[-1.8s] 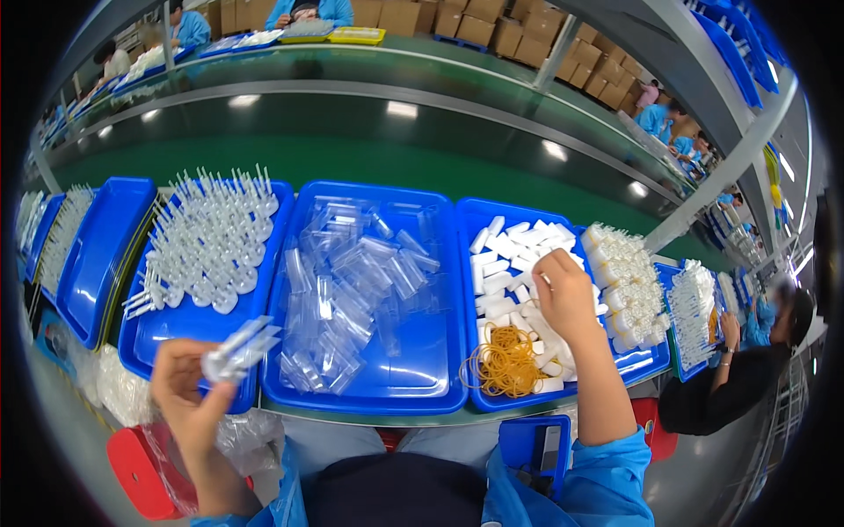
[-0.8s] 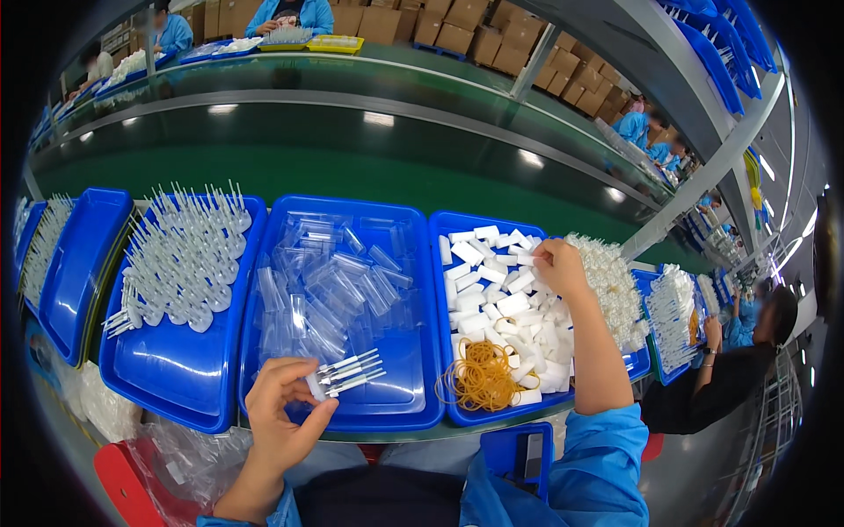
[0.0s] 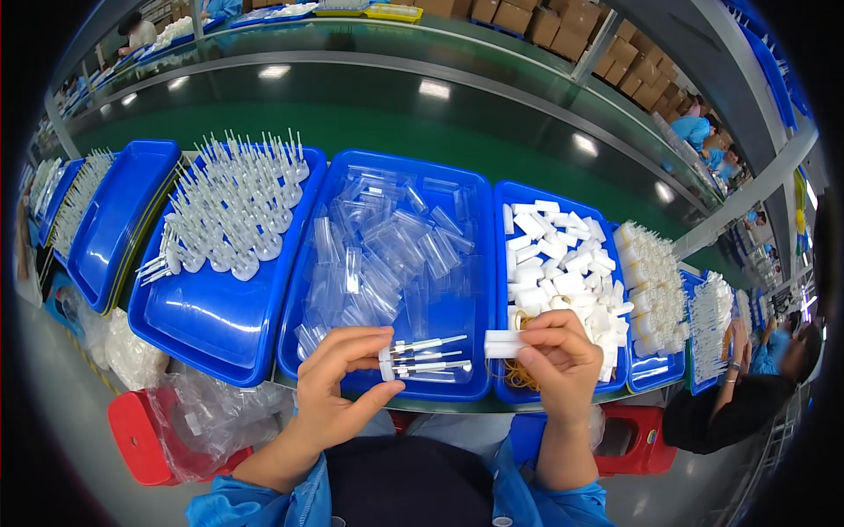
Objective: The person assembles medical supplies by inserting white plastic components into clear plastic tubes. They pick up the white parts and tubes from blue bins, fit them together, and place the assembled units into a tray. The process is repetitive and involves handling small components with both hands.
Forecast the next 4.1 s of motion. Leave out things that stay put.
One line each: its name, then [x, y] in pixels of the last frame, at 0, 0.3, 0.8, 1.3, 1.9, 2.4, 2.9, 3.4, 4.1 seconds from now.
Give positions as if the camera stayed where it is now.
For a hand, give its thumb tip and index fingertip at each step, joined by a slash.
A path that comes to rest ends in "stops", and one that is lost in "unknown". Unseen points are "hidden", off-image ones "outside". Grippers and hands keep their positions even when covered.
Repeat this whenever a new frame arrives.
white multi-pronged plastic base: [411, 361] [416, 365] [429, 385] [419, 367] [419, 364] [419, 368] [425, 377] [427, 376] [415, 360]
white plastic sleeve: [504, 344] [481, 365] [448, 388] [430, 375] [429, 373] [435, 380] [447, 391] hidden hidden
white plastic sleeve: hidden hidden hidden [571, 278] [521, 326] [472, 366] [446, 371] [453, 374] [428, 363]
left hand: [400, 382]/[388, 338] [411, 389]/[402, 346] [431, 410]/[430, 361] [411, 393]/[405, 349] [406, 385]/[402, 348] [413, 391]/[409, 351] [421, 400]/[423, 356] [427, 401]/[427, 358] [401, 384]/[399, 350]
right hand: [518, 353]/[523, 334] [494, 374]/[499, 352] [465, 395]/[469, 380] [571, 287]/[572, 274] [539, 333]/[538, 328] [489, 372]/[484, 357] [470, 375]/[458, 365] [459, 379]/[455, 361] [572, 270]/[565, 259]

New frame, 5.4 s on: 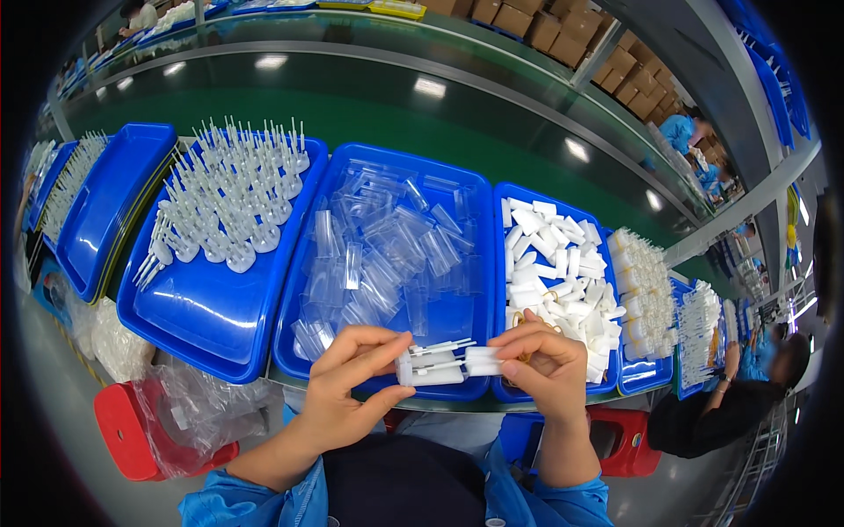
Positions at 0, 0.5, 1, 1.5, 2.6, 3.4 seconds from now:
white plastic sleeve: [484, 361] [448, 383] [436, 370] hidden hidden hidden
white plastic sleeve: hidden hidden [574, 253] [547, 302] [434, 375] [430, 375]
left hand: [413, 391]/[413, 338] [422, 405]/[427, 350] [412, 388]/[414, 342] [407, 388]/[399, 338] [418, 394]/[414, 343] [405, 388]/[405, 346]
right hand: [499, 365]/[501, 357] [458, 397]/[461, 392] [562, 262]/[572, 250] [559, 300]/[563, 288] [454, 382]/[458, 371] [541, 281]/[546, 272]

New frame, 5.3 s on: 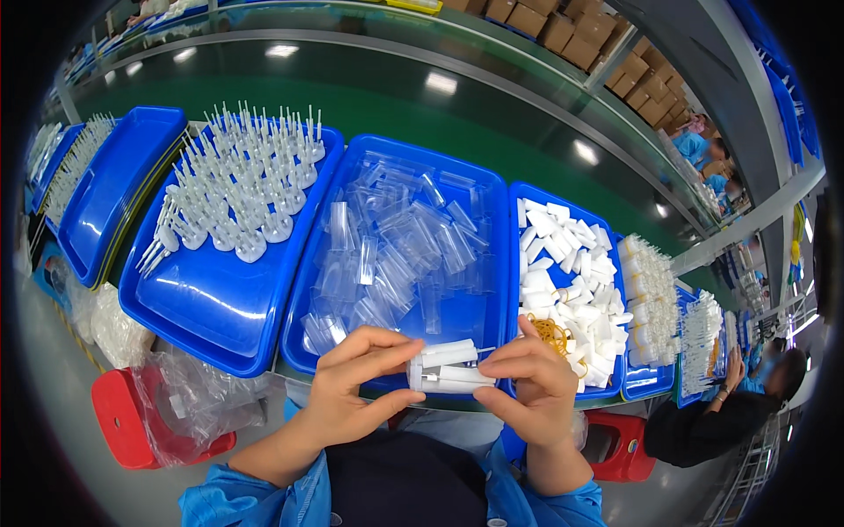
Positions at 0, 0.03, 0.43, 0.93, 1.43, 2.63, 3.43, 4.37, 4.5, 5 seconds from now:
white multi-pronged plastic base: [427, 369] [426, 369] [430, 366] [423, 365] [384, 346] [414, 349] [420, 348] [425, 346] [437, 339] [429, 334]
white plastic sleeve: [466, 378] [465, 378] [462, 370] [447, 375] [402, 357] hidden hidden hidden hidden hidden
clear plastic tube: hidden hidden hidden hidden hidden [512, 348] [482, 365] [484, 342] [493, 321] [440, 333]
left hand: [421, 396]/[421, 345] [421, 397]/[422, 346] [423, 397]/[424, 347] [420, 396]/[417, 343] [377, 378]/[366, 321] [399, 374]/[409, 338] [411, 376]/[419, 339] [423, 375]/[426, 341] [426, 367]/[423, 330] [432, 366]/[418, 327]
right hand: [477, 386]/[484, 370] [476, 385]/[483, 369] [483, 373]/[477, 368] [472, 378]/[457, 360] [477, 326]/[479, 305] [535, 363]/[541, 341] [509, 364]/[511, 345] [488, 345]/[506, 314] [444, 360]/[510, 299] [410, 361]/[471, 305]

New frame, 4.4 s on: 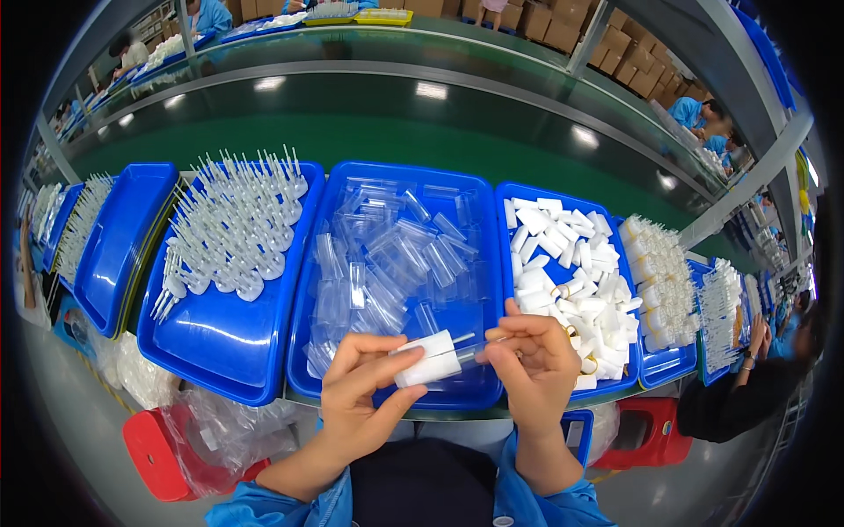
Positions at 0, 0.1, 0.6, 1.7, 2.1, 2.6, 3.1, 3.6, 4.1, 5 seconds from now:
white multi-pronged plastic base: [419, 361] [429, 354] [421, 350] [391, 366] [399, 371] [402, 373] [409, 376] [415, 364] [400, 351] [387, 364]
clear plastic tube: [477, 352] [481, 330] [431, 347] hidden hidden hidden hidden hidden hidden hidden
clear plastic tube: hidden hidden hidden [489, 355] [478, 369] [470, 373] [473, 372] [466, 342] [410, 346] hidden
left hand: [421, 390]/[419, 357] [426, 381]/[415, 346] [430, 379]/[407, 345] [392, 393]/[385, 350] [400, 398]/[395, 355] [403, 400]/[400, 356] [412, 405]/[420, 377] [422, 395]/[419, 363] [413, 382]/[390, 347] [383, 391]/[378, 345]
right hand: [482, 354]/[496, 322] [436, 373]/[497, 307] [406, 377]/[456, 318] [507, 367]/[511, 349] [491, 375]/[502, 342] [485, 384]/[493, 355] [486, 379]/[491, 352] [444, 372]/[484, 313] [391, 381]/[425, 323] [468, 371]/[467, 336]

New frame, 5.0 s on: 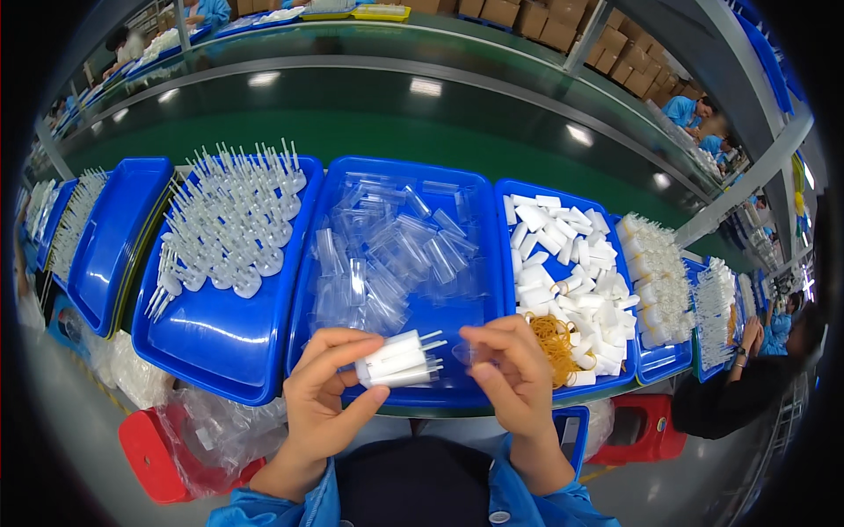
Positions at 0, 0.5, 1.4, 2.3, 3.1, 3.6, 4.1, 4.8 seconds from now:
white multi-pronged plastic base: [390, 362] [402, 369] [412, 377] [418, 356] [353, 340] [404, 369] [411, 369] [415, 372]
clear plastic tube: [471, 353] [475, 361] [470, 370] [428, 351] hidden hidden hidden hidden
clear plastic tube: hidden hidden hidden hidden [436, 344] [488, 347] [495, 347] [477, 367]
left hand: [386, 390]/[381, 343] [399, 397]/[399, 355] [410, 406]/[424, 373] [418, 384]/[409, 353] [348, 365]/[329, 318] [403, 400]/[392, 353] [406, 400]/[397, 357] [411, 399]/[406, 359]
right hand: [471, 368]/[470, 334] [488, 362]/[491, 340] [481, 369]/[484, 349] [402, 382]/[443, 330] [440, 356]/[445, 332] [482, 357]/[488, 335] [517, 351]/[522, 328] [501, 365]/[503, 345]

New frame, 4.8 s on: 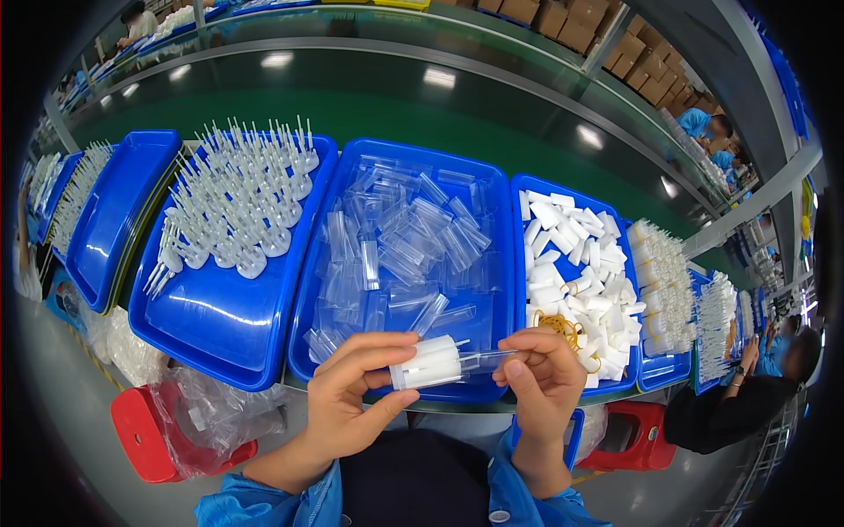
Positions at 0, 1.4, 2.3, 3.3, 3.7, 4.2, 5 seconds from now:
white multi-pronged plastic base: [422, 365] [423, 344] [358, 339] [406, 366] [408, 366] [413, 366] [436, 362]
clear plastic tube: [485, 362] [432, 337] hidden hidden hidden hidden hidden
clear plastic tube: hidden hidden [439, 335] [487, 349] [470, 362] [471, 363] [471, 333]
left hand: [416, 392]/[414, 351] [422, 371]/[407, 335] [358, 370]/[342, 336] [403, 395]/[402, 355] [405, 394]/[404, 355] [412, 398]/[420, 368] [439, 385]/[419, 348]
right hand: [510, 362]/[513, 341] [406, 373]/[449, 313] [441, 346]/[448, 325] [510, 352]/[510, 335] [493, 360]/[494, 347] [488, 362]/[492, 351] [416, 390]/[494, 317]

